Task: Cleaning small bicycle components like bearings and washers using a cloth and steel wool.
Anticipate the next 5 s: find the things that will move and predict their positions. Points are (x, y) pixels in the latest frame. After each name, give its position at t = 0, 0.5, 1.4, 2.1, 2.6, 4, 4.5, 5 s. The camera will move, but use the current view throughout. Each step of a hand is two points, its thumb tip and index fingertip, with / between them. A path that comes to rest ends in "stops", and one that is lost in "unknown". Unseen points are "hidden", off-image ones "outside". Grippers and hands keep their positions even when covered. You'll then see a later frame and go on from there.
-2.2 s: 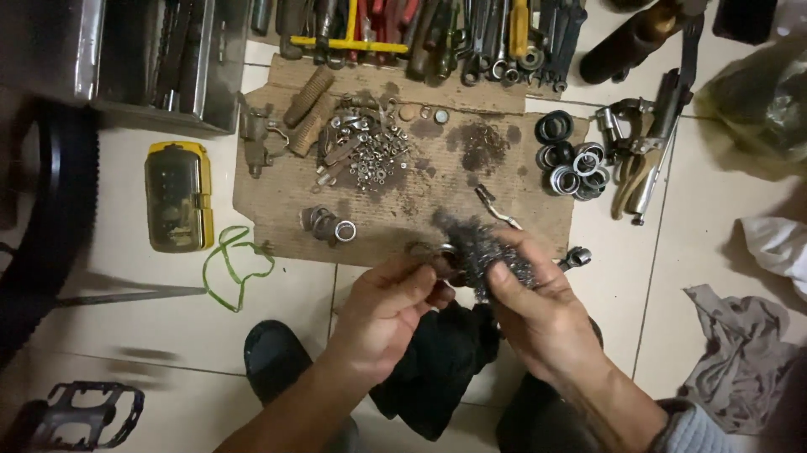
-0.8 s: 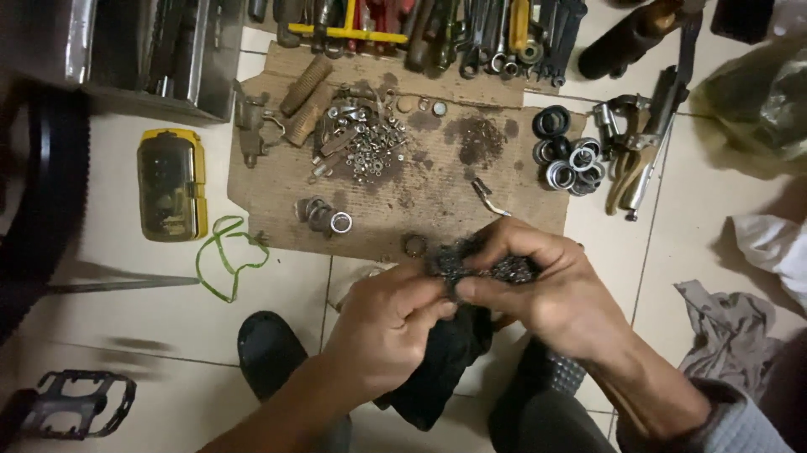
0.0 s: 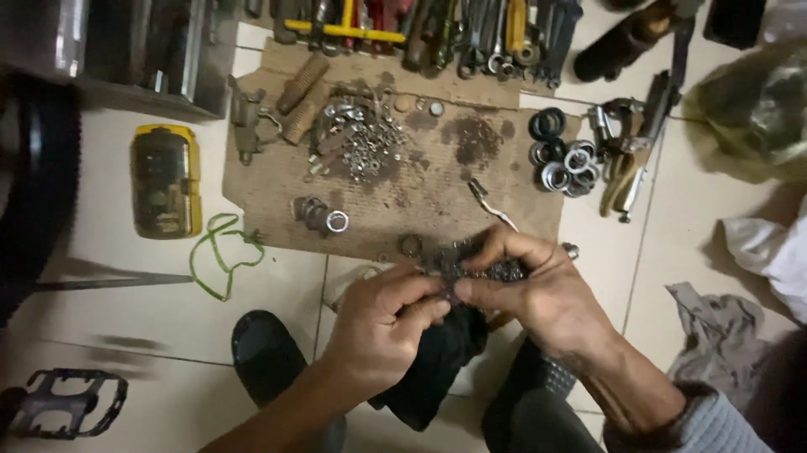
steel wool scrubber: (479, 264) (476, 264) (506, 249) (474, 275) (476, 315) (477, 304) (489, 315) (493, 319)
silver metal bearing ring: (445, 288) (434, 261) (436, 255) (437, 272) (444, 272) (447, 280) stops
left hand: (435, 308)/(445, 295) (421, 276)/(430, 250) (425, 278)/(434, 253) (430, 290)/(439, 263) (438, 296)/(438, 279) (443, 296)/(449, 275) (443, 299)/(451, 278) (437, 297)/(446, 279)
right hand: (463, 293)/(478, 281) (479, 280)/(475, 232) (521, 261)/(503, 215) (451, 279)/(452, 248) (461, 259)/(445, 249) (461, 276)/(451, 260) (461, 276)/(461, 273) (457, 278)/(456, 277)

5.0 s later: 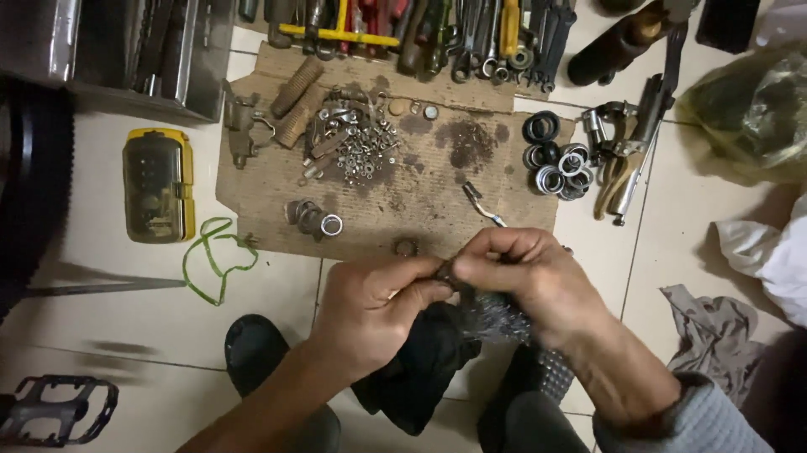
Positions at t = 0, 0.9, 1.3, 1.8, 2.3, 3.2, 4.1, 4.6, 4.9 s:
steel wool scrubber: (492, 315) (479, 308) (484, 290) (475, 306) (472, 300) (473, 279) (470, 293) (463, 293) (472, 294)
silver metal bearing ring: (448, 273) (435, 245) (453, 276) (439, 241) (442, 247) (446, 258) (437, 262) stops
left hand: (436, 292)/(445, 274) (425, 261)/(436, 246) (436, 279)/(449, 262) (438, 248)/(440, 234) (438, 240)/(436, 240) (432, 261)/(443, 249) (437, 259)/(435, 263) (412, 261)/(437, 252) (413, 262)/(433, 245)
right hand: (456, 273)/(455, 273) (468, 273)/(464, 251) (465, 241)/(462, 245) (457, 243)/(452, 246) (458, 239)/(453, 242) (438, 281)/(444, 250) (450, 250)/(441, 247) (464, 256)/(447, 240) (456, 276)/(447, 258)

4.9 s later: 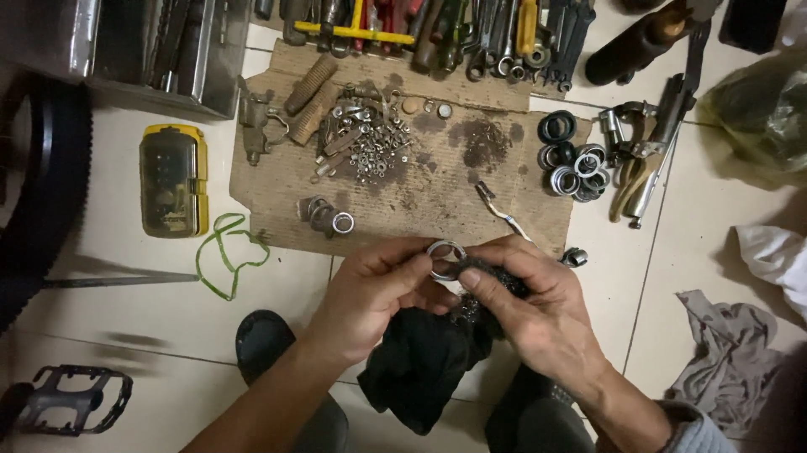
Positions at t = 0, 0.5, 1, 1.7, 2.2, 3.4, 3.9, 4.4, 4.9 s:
steel wool scrubber: (482, 299) (489, 310) (493, 317) (474, 316) (490, 291) (574, 281) stops
silver metal bearing ring: (445, 260) (449, 277) (460, 266) (457, 277) (453, 287) (419, 279) (447, 312) hidden hidden
small dark cloth: (451, 345) (451, 345) (451, 345) (451, 345) (451, 345) (518, 309) (520, 267) (451, 286) (464, 303)
left hand: (423, 266)/(443, 250) (439, 280)/(448, 287) (457, 287)/(465, 252) (463, 313)/(463, 264) (460, 303)/(458, 286) (408, 266)/(420, 277) (432, 317)/(453, 307) (439, 283)/(451, 300) (446, 295)/(456, 316)
right hand: (466, 281)/(457, 263) (463, 279)/(463, 280) (473, 262)/(465, 272) (469, 292)/(465, 257) (466, 289)/(475, 259) (543, 307)/(527, 279) (552, 293)/(550, 269) (472, 312)/(457, 282) (480, 313)/(478, 299)

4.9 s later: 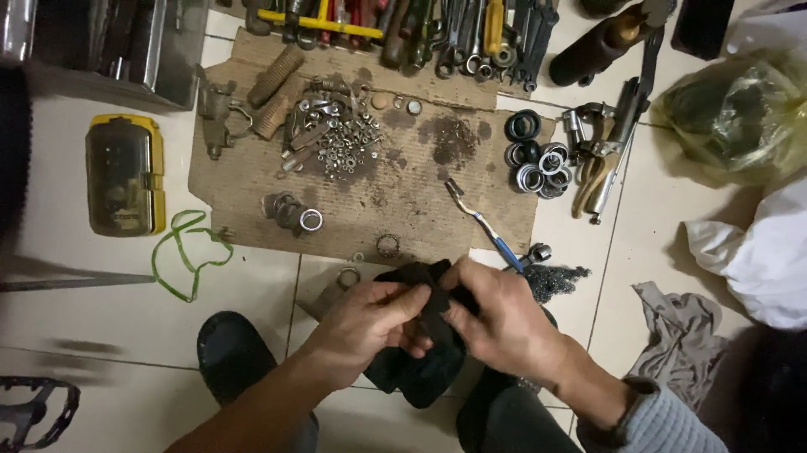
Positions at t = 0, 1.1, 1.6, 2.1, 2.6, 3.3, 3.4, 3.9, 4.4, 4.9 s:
small dark cloth: (438, 302) (445, 277) (457, 289) (440, 292) (436, 280) (437, 285) (438, 286) (423, 284) (424, 282) (455, 284)
left hand: (420, 293)/(430, 314) (429, 307)/(430, 302) (407, 258)/(416, 260) (416, 283)/(427, 287) (423, 298)/(434, 303) (424, 295)/(434, 310) (424, 304)/(435, 300) (420, 305)/(426, 316) (424, 318)/(416, 263) (415, 296)/(415, 275)
right hand: (454, 311)/(452, 297) (451, 304)/(458, 298) (467, 288)/(461, 260) (448, 294)/(442, 270) (444, 306)/(446, 282) (450, 311)/(452, 275) (452, 308)/(459, 269) (437, 319)/(431, 279) (449, 309)/(436, 283) (479, 289)/(470, 259)

